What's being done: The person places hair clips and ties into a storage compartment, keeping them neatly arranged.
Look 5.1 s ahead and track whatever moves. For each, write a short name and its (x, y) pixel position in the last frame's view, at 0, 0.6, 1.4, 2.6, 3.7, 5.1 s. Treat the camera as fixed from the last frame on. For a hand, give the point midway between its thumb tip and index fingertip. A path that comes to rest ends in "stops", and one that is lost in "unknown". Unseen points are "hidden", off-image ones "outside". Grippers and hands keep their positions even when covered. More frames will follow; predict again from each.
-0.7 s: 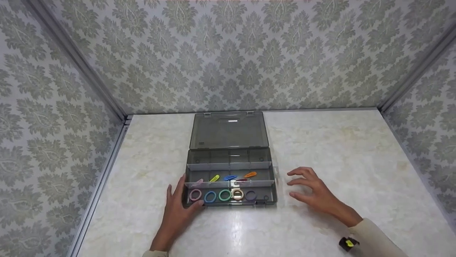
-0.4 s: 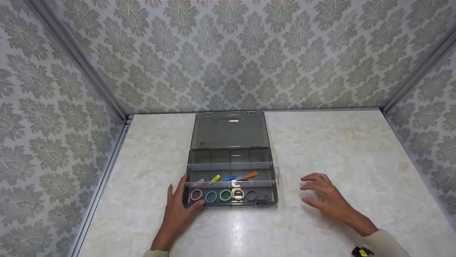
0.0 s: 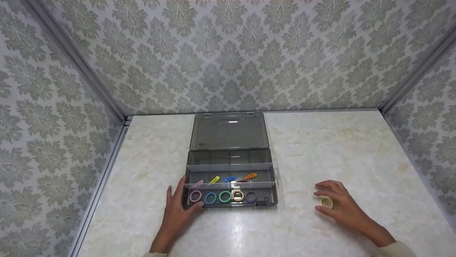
yellow hair tie: (326, 203) (327, 204) (318, 196) (279, 188) (266, 194) (264, 195)
right hand: (310, 200) (320, 202) (312, 196) (275, 189) (260, 194) (260, 194)

